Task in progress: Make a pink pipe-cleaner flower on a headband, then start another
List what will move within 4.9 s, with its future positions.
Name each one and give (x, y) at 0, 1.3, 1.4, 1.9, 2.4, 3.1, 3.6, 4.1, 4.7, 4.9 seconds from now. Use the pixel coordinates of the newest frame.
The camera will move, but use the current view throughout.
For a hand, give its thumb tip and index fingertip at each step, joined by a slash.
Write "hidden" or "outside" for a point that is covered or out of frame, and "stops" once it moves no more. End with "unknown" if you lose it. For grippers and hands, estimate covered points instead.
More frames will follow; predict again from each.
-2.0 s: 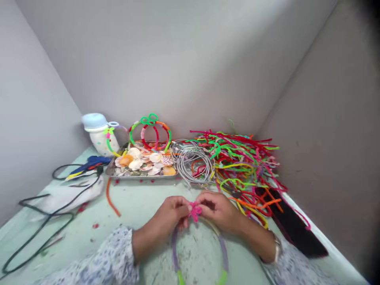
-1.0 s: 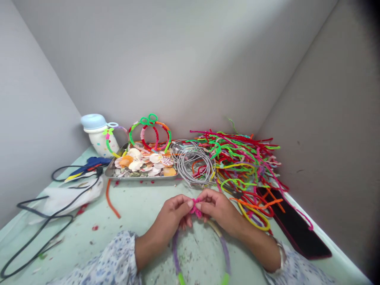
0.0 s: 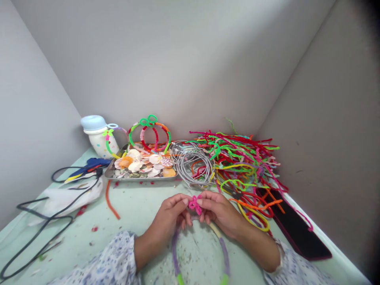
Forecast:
pink pipe-cleaner flower: (195, 206) (194, 211) (194, 210) (194, 208) (194, 206) (193, 200) (193, 198) (194, 202) (191, 204) (191, 203)
left hand: (190, 199)/(195, 203) (198, 208)/(196, 211) (198, 208)/(195, 211) (197, 208)/(194, 211) (196, 204)/(194, 207) (193, 203)/(191, 209) (195, 203)/(195, 208) (196, 206)/(196, 212) (196, 202)/(194, 205) (195, 203)/(193, 197)
right hand: (198, 201)/(199, 206) (196, 202)/(196, 207) (195, 201)/(196, 207) (196, 200)/(196, 205) (196, 198)/(196, 203) (198, 202)/(195, 203) (198, 201)/(196, 205) (199, 205)/(198, 210) (197, 202)/(194, 200) (196, 201)/(195, 198)

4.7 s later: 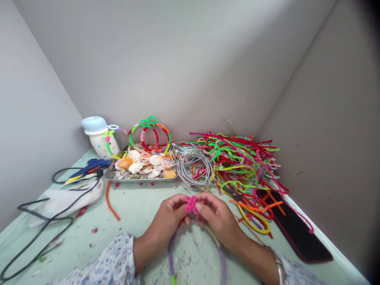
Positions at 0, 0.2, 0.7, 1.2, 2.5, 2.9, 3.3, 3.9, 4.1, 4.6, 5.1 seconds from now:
left hand: (196, 204)/(195, 206) (195, 204)/(193, 198) (195, 202)/(192, 201) (192, 203)/(190, 204) (197, 205)/(196, 202) (195, 204)/(196, 204) (195, 203)/(195, 208) (195, 202)/(192, 204) (196, 203)/(193, 207) (197, 204)/(192, 210) (193, 201)/(189, 207)

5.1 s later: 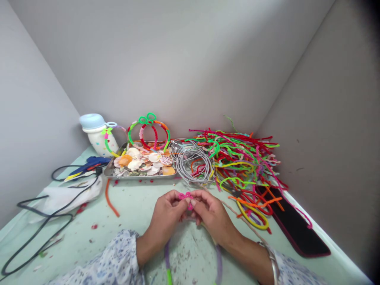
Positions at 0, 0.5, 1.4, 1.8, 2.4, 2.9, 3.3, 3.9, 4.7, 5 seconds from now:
pink pipe-cleaner flower: (187, 199) (187, 199) (188, 198) (190, 200) (190, 204) (190, 208) (190, 207) (188, 202) (187, 205) (189, 199)
left hand: (191, 198)/(187, 203) (190, 197)/(192, 203) (191, 199)/(192, 199) (192, 201)/(192, 203) (191, 205)/(191, 208) (191, 207)/(194, 210) (191, 206)/(193, 210) (190, 200)/(192, 207) (189, 203)/(189, 210) (191, 200)/(193, 197)
right hand: (192, 199)/(188, 196) (192, 202)/(185, 199) (195, 198)/(192, 197) (195, 202)/(194, 204) (194, 204)/(192, 210) (193, 205)/(191, 212) (192, 203)/(191, 212) (191, 201)/(191, 207) (191, 204)/(189, 208) (193, 200)/(192, 203)

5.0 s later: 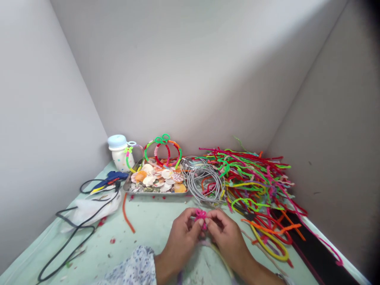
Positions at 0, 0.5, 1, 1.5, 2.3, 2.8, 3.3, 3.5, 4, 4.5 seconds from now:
left hand: (205, 219)/(205, 217) (201, 223)/(202, 229) (202, 219)/(203, 221) (201, 221)/(202, 226) (205, 215)/(204, 215) (205, 217)/(204, 220) (207, 221)/(203, 226) (205, 216)/(204, 220) (204, 216)/(204, 215) (208, 221)/(204, 217)
right hand: (206, 219)/(205, 223) (204, 221)/(202, 227) (206, 219)/(205, 224) (204, 222)/(204, 228) (209, 214)/(210, 221) (206, 218)/(207, 223) (205, 221)/(206, 228) (211, 212)/(207, 217) (208, 215)/(208, 220) (207, 215)/(208, 223)

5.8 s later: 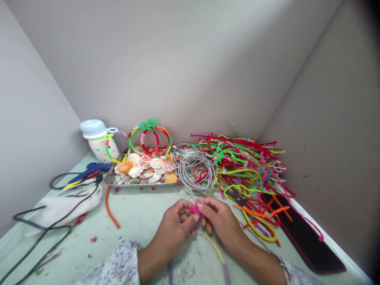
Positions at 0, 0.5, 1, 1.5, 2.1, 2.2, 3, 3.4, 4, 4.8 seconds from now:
left hand: (202, 213)/(198, 212) (199, 215)/(196, 215) (200, 212)/(199, 212) (194, 204)/(193, 208) (196, 207)/(193, 210) (196, 208)/(194, 211) (194, 204)/(195, 208) (196, 209)/(196, 214) (196, 207)/(197, 214) (197, 207)/(196, 215)
right hand: (198, 203)/(198, 212) (197, 206)/(198, 214) (199, 204)/(200, 215) (197, 207)/(196, 213) (197, 208)/(197, 213) (197, 209)/(198, 215) (196, 212)/(194, 218) (201, 210)/(196, 213) stops

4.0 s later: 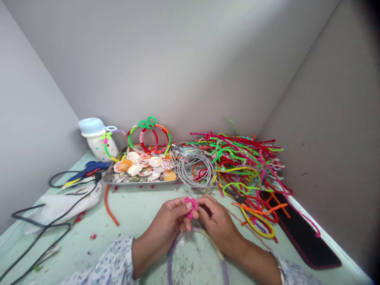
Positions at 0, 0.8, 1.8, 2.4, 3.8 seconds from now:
pink pipe-cleaner flower: (191, 207) (191, 208) (192, 206) (194, 212) (198, 225)
left hand: (194, 204)/(196, 211) (196, 204)/(194, 212) (194, 201)/(194, 210) (198, 209)/(197, 217) (204, 221)/(205, 230)

